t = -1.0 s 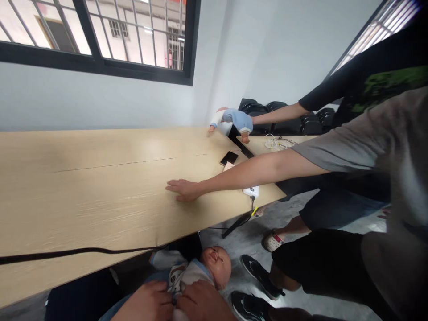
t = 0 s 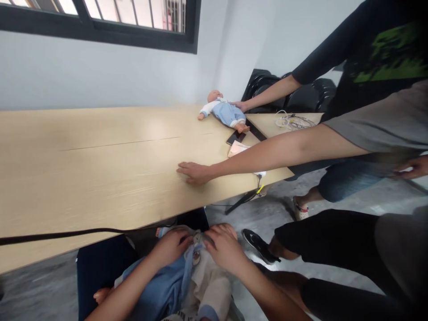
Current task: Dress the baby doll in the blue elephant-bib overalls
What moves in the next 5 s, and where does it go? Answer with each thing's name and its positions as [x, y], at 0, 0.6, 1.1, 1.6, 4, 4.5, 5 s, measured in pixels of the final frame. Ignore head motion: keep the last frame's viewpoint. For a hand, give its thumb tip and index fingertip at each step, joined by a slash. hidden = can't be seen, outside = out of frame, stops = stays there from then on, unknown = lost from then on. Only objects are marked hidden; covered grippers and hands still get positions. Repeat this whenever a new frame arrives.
baby doll in white clothes: [199, 276] [200, 259] [198, 257] [192, 253] [221, 258] [198, 178] [165, 150]
blue elephant-bib overalls: [160, 285] [166, 266] [167, 260] [162, 256] [108, 276] stops
left hand: [193, 236]/[191, 243] [183, 221]/[182, 228] [179, 225]/[180, 230] [163, 220]/[165, 228] [193, 275]/[195, 266] unknown
right hand: [206, 241]/[204, 240] [209, 239]/[208, 242] [191, 233]/[193, 231] [192, 244]/[190, 238] unknown

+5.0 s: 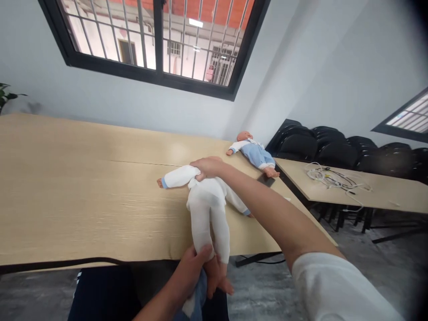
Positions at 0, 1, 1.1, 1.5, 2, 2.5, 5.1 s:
baby doll in white clothes: [208, 192] [196, 165] stops
blue elephant-bib overalls: [194, 303] outside outside [221, 260] [201, 221] [200, 201] [200, 227]
right hand: [198, 177]/[195, 171] [179, 255]/[168, 239] outside/[164, 315] [246, 258]/[241, 234] [221, 204]/[227, 190] [204, 196]/[208, 184] [215, 196]/[216, 181]

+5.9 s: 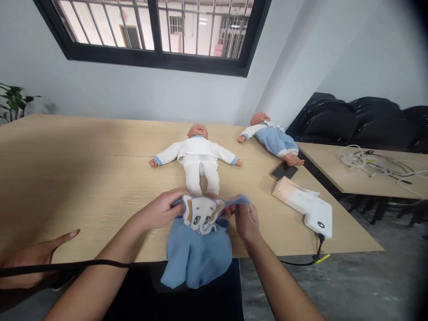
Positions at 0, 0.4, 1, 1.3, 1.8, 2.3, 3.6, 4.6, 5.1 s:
blue elephant-bib overalls: [199, 243] [199, 257] [198, 257] [198, 257] [198, 262] stops
left hand: [188, 203]/[191, 205] [179, 228]/[176, 234] [181, 228]/[182, 234] [181, 229]/[181, 235] [183, 235]/[185, 245] [179, 233]/[176, 246] [177, 237]/[174, 248] [175, 238]/[179, 243] [179, 236]/[177, 245]
right hand: [243, 199]/[232, 212] [234, 226]/[221, 235] [226, 219]/[220, 233] [226, 217]/[220, 232] [232, 220]/[226, 231] [232, 219]/[228, 227] [224, 220]/[212, 210] [220, 233]/[216, 237] [236, 250]/[223, 236]

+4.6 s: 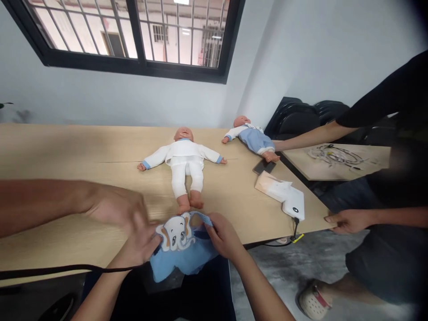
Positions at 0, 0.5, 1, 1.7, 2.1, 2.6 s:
blue elephant-bib overalls: [183, 251] [185, 252] [184, 249] [197, 255] [194, 268] [197, 280]
left hand: [162, 232]/[167, 237] [167, 230]/[165, 240] [167, 230]/[165, 240] [176, 218]/[173, 228] [174, 241]/[171, 250] [137, 277]/[140, 244]
right hand: [205, 222]/[202, 227] [222, 238]/[209, 227] [218, 238]/[208, 226] [226, 207]/[225, 219] [224, 235]/[220, 238] [228, 246]/[222, 242]

